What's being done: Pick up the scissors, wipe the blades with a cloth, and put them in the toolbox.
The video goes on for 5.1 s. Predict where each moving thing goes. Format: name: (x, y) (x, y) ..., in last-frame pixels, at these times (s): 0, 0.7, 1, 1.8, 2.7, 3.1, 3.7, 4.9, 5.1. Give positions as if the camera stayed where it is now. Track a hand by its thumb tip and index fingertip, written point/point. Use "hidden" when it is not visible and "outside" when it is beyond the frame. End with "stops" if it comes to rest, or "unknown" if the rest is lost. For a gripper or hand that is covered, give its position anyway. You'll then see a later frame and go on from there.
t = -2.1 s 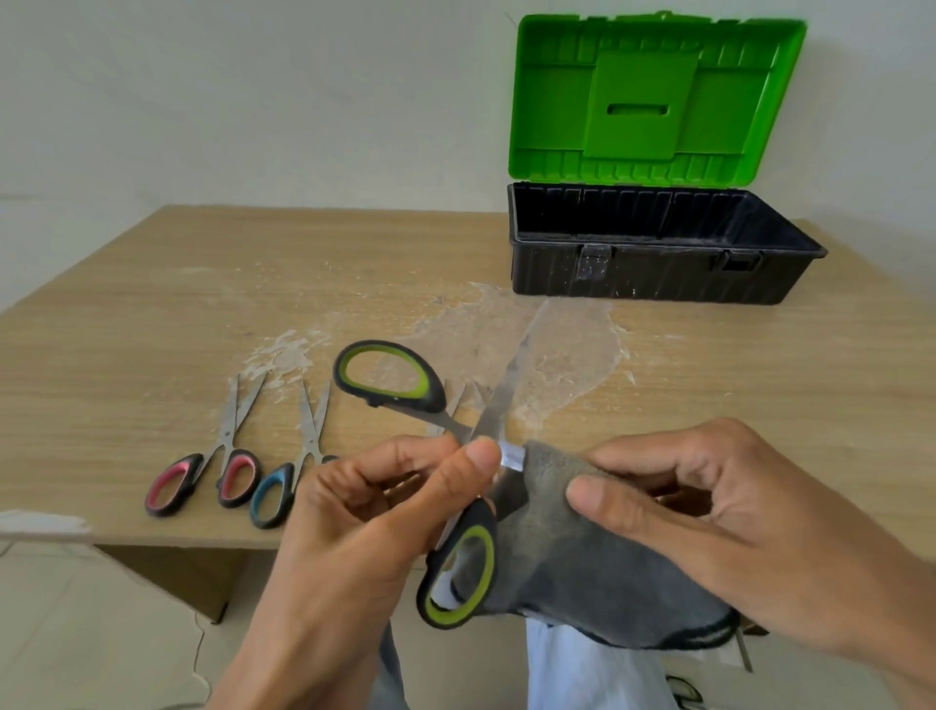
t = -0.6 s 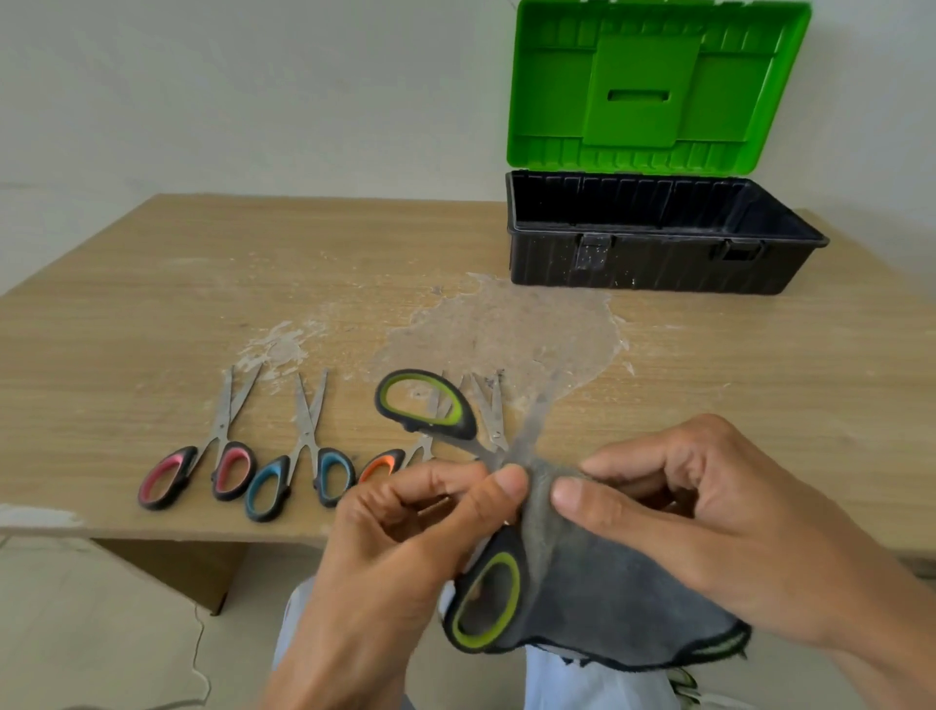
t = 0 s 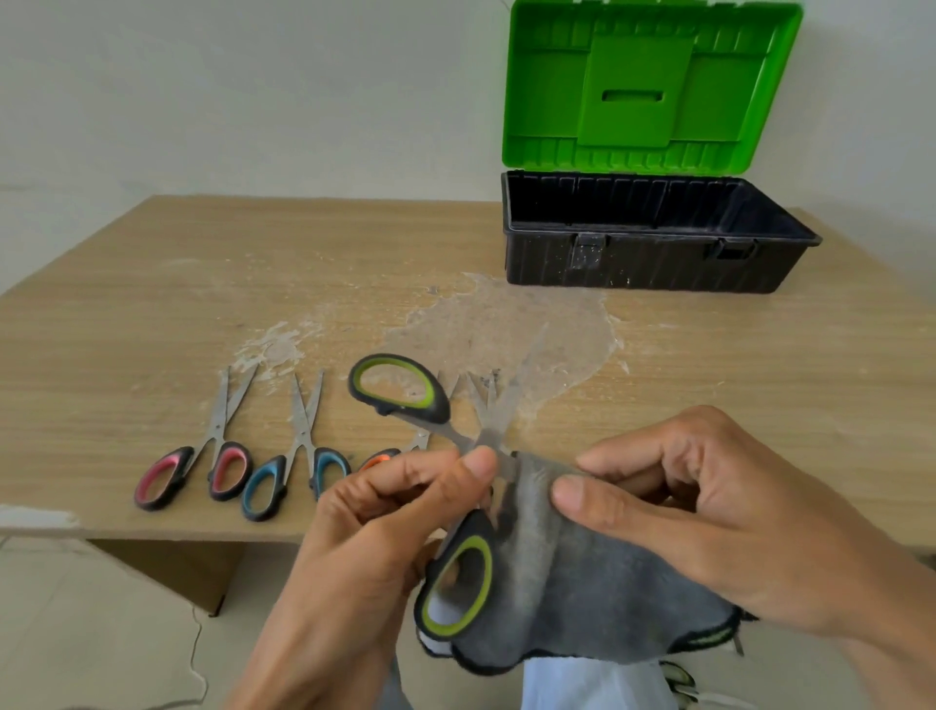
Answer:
green and black handled scissors: (486, 445) (458, 433) (465, 428) (475, 442) (432, 428) (402, 433) (445, 458) (449, 451) (460, 466)
gray cloth: (585, 578) (589, 565) (577, 560) (577, 589) (609, 553) (640, 492) (647, 455) (599, 537) (561, 523)
left hand: (505, 477)/(498, 496) (477, 463)/(476, 485) (486, 456)/(484, 482) (492, 469)/(491, 487) (445, 446)/(447, 461) (438, 462)/(418, 439) (478, 471)/(473, 451) (466, 482)/(475, 474) (478, 485)/(493, 471)
right hand: (564, 483)/(572, 557) (572, 465)/(573, 541) (568, 465)/(556, 532) (551, 473)/(524, 500) (623, 462)/(585, 494) (700, 406)/(637, 385) (663, 353)/(619, 346) (596, 475)/(537, 433) (591, 422)/(550, 414)

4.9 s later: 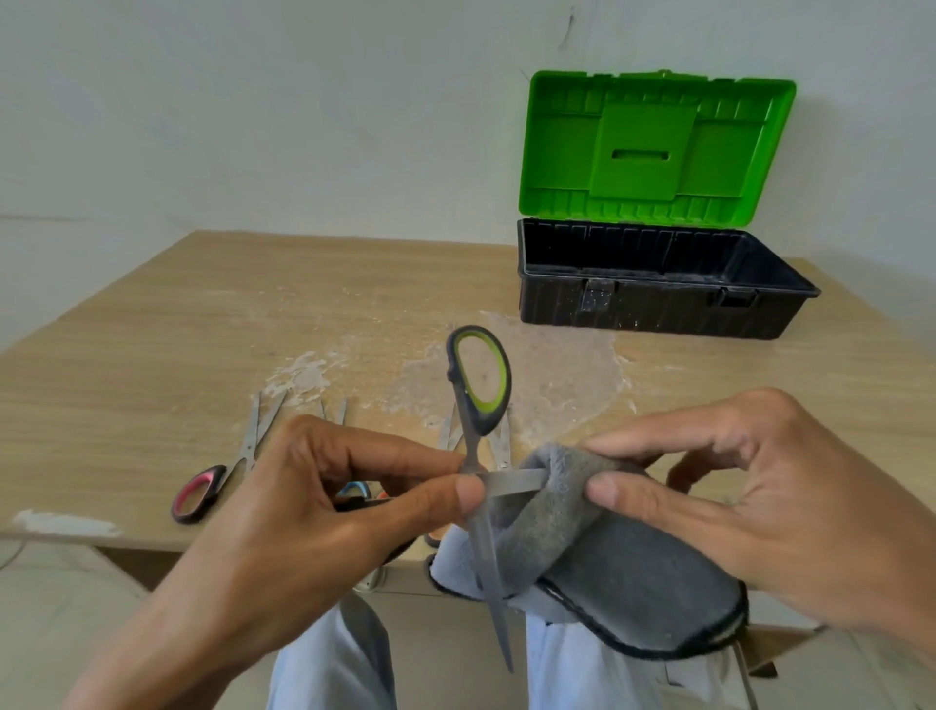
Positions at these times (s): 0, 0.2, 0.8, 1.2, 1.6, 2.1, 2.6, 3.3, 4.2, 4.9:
green and black handled scissors: (474, 474) (482, 488) (501, 479) (493, 483) (481, 485) (481, 488) (493, 491) (505, 499) (489, 487) (462, 460)
gray cloth: (603, 556) (569, 543) (595, 563) (642, 602) (604, 595) (608, 607) (596, 579) (588, 594) (616, 593) (619, 569)
left hand: (488, 501)/(495, 495) (498, 504)/(510, 493) (516, 501)/(523, 489) (510, 498)/(519, 494) (500, 499)/(511, 493) (501, 506)/(510, 508) (512, 536)/(494, 495) (523, 543)/(476, 412) (511, 531)/(461, 423) (490, 513)/(432, 403)
right hand: (600, 501)/(549, 462) (597, 454)/(560, 446) (566, 466)/(536, 497) (575, 460)/(561, 505) (565, 467)/(560, 512) (570, 480)/(568, 525) (569, 469)/(545, 490) (540, 485)/(523, 516) (575, 470)/(563, 511) (596, 445)/(574, 472)

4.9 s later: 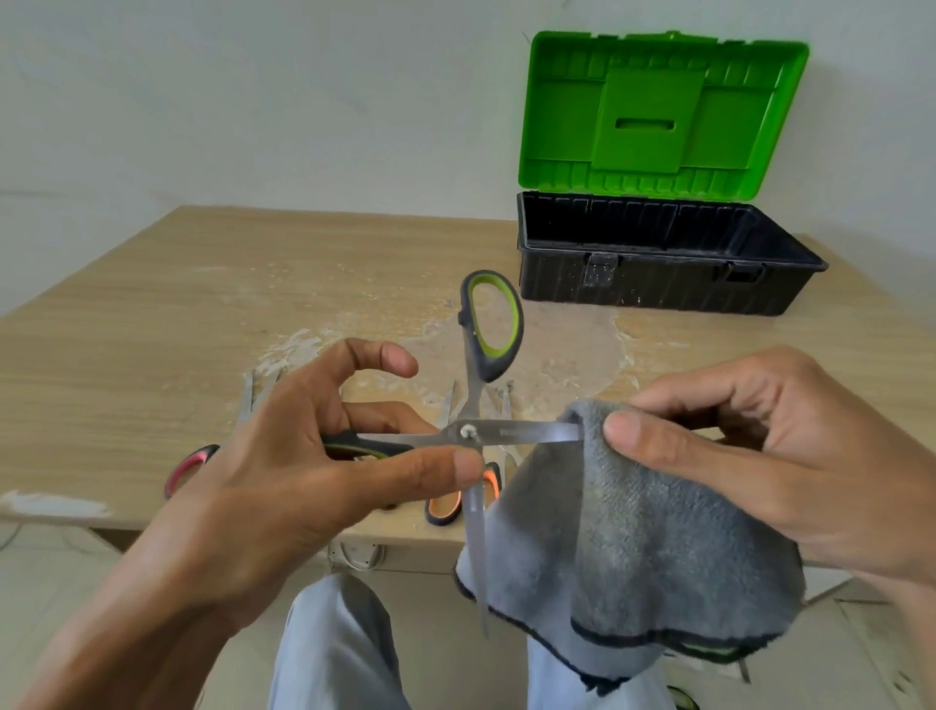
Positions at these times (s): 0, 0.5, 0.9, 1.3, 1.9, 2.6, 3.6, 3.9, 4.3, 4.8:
green and black handled scissors: (468, 433) (489, 434) (493, 434) (507, 447) (469, 453) (488, 447) (458, 406) (459, 395) (496, 420) (455, 433)
gray cloth: (636, 545) (615, 545) (610, 544) (619, 563) (635, 556) (641, 545) (654, 535) (651, 536) (651, 540) (666, 521)
left hand: (499, 488)/(435, 375) (503, 477)/(452, 363) (510, 482)/(453, 371) (523, 502)/(469, 388) (483, 497)/(467, 413) (512, 461)/(508, 454) (444, 426)/(459, 419) (381, 455)/(458, 411) (524, 481)/(508, 426) (500, 491)/(464, 435)
right hand: (612, 416)/(587, 444) (578, 413)/(545, 442) (585, 411)/(550, 436) (566, 426)/(533, 451) (604, 428)/(577, 463) (606, 430)/(592, 460) (662, 416)/(624, 431) (659, 414)/(620, 428) (647, 412)/(608, 434) (686, 413)/(632, 408)

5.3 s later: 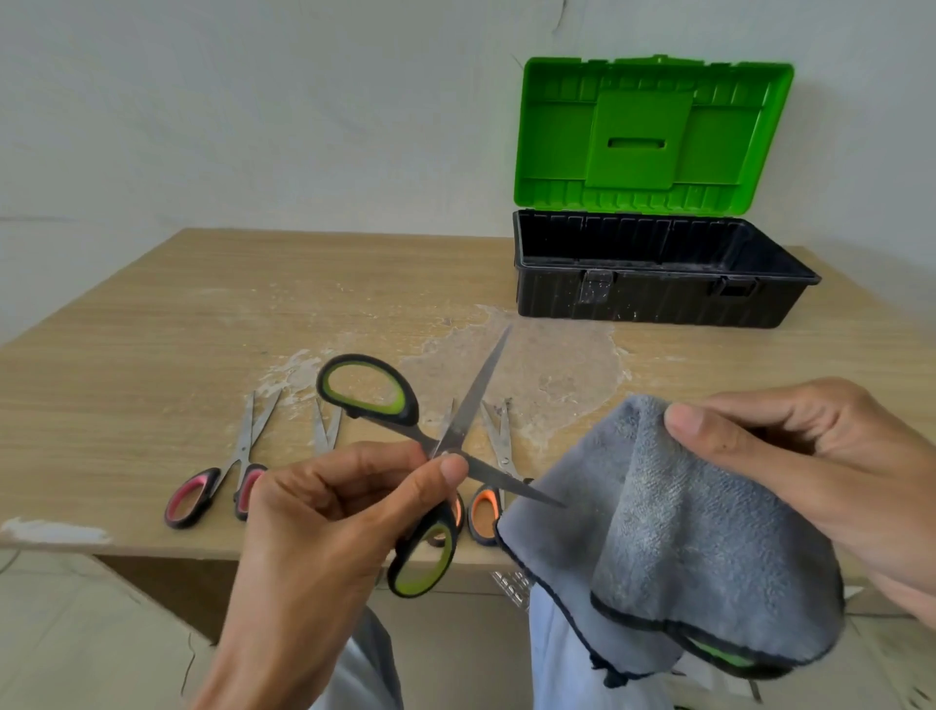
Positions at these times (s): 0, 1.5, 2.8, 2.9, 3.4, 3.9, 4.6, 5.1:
green and black handled scissors: (446, 452) (442, 430) (452, 435) (439, 428) (453, 439) (440, 432) (425, 414) (424, 416)
gray cloth: (670, 539) (568, 546) (558, 541) (551, 550) (565, 557) (574, 564) (590, 565) (595, 560)
left hand: (466, 484)/(454, 476) (481, 451)/(458, 459) (510, 448)/(464, 465) (489, 456)/(455, 463) (469, 464)/(472, 477) (453, 448)/(457, 472) (437, 420)/(441, 446) (436, 425)/(440, 448)
right hand: (684, 425)/(636, 419) (554, 424)/(516, 446) (509, 455)/(511, 507) (523, 465)/(554, 519) (528, 472)/(544, 519) (563, 457)/(537, 476) (617, 462)/(575, 475) (610, 478)/(560, 467)

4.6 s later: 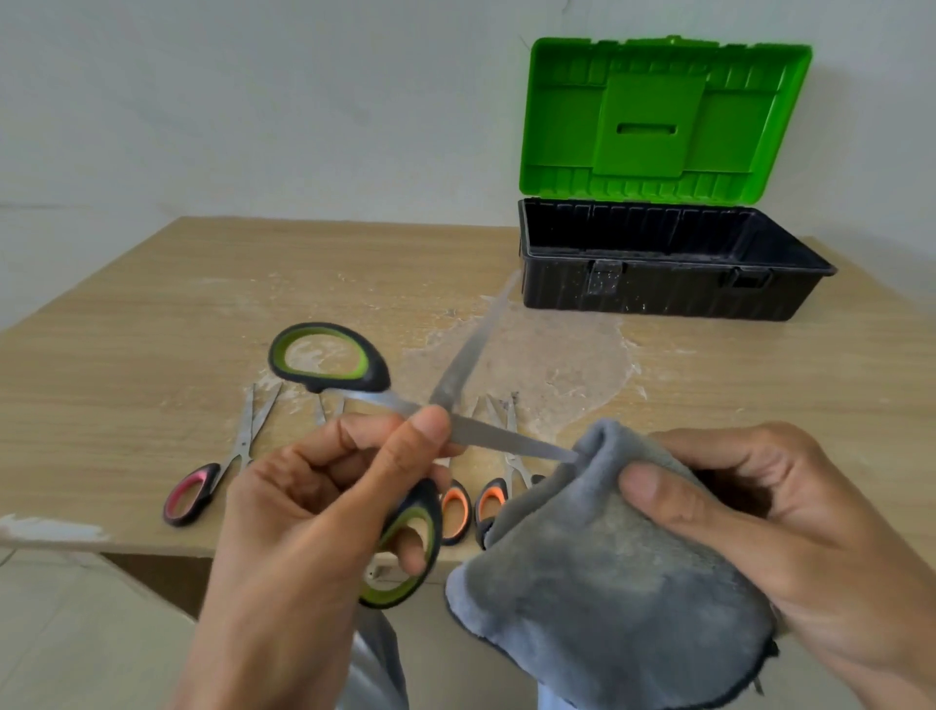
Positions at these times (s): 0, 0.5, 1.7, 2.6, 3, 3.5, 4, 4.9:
green and black handled scissors: (436, 413) (435, 414) (439, 408) (461, 434) (420, 444) (453, 499) (517, 506) (494, 527)
gray cloth: (611, 574) (617, 568) (625, 577) (614, 601) (668, 550) (692, 541) (633, 601) (613, 604)
left hand: (449, 419)/(453, 447) (447, 425)/(451, 448) (457, 426)/(455, 448) (481, 457)/(469, 479) (440, 462)/(423, 465) (488, 532)/(463, 543) (562, 553)/(534, 539) (533, 580)/(505, 539)
right hand: (642, 464)/(592, 476) (633, 481)/(577, 468) (626, 467)/(608, 526) (595, 491)/(576, 526) (682, 451)/(648, 480) (697, 449)/(637, 458) (576, 493)/(547, 517) (543, 501)/(558, 535)

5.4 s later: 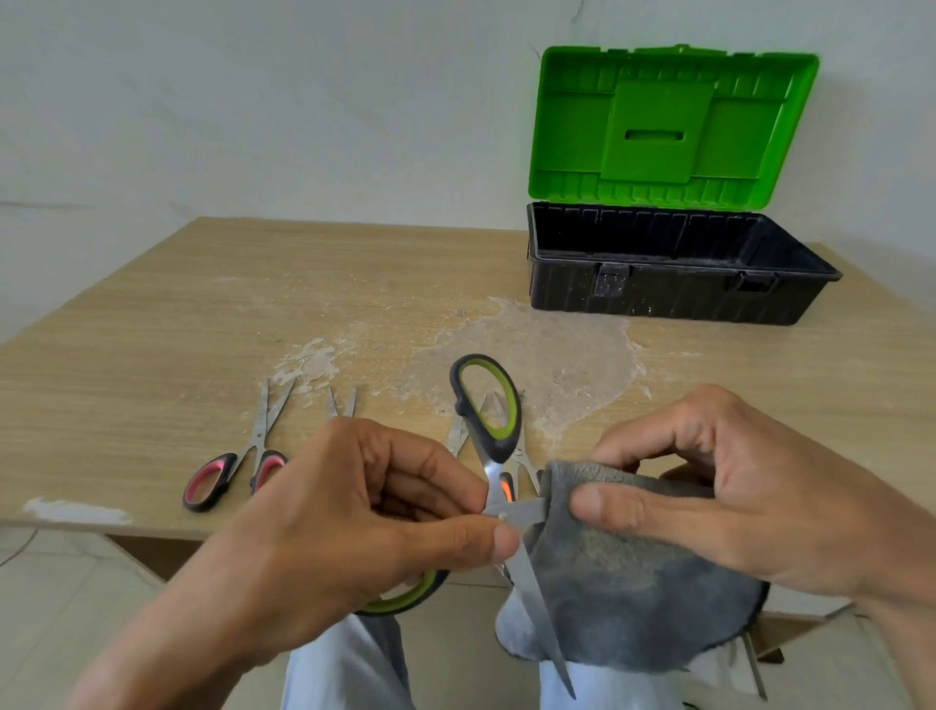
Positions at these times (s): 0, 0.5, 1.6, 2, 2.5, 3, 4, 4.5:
green and black handled scissors: (502, 515) (507, 511) (507, 522) (484, 530) (497, 528) (504, 528) (487, 494) (477, 481)
gray cloth: (629, 578) (641, 576) (614, 579) (655, 600) (633, 610) (626, 604) (670, 571) (715, 568)
left hand: (534, 567)/(513, 530) (539, 556)/(516, 525) (534, 573)/(507, 535) (504, 581)/(482, 563) (522, 573)/(499, 552) (530, 572)/(502, 552) (531, 566)/(485, 522) (496, 534)/(478, 538)
right hand: (574, 493)/(560, 518) (563, 490)/(576, 520) (548, 510)/(583, 531) (563, 516)/(580, 535) (551, 528)/(556, 540) (541, 526)/(543, 539) (653, 475)/(616, 480) (738, 472)/(665, 469)

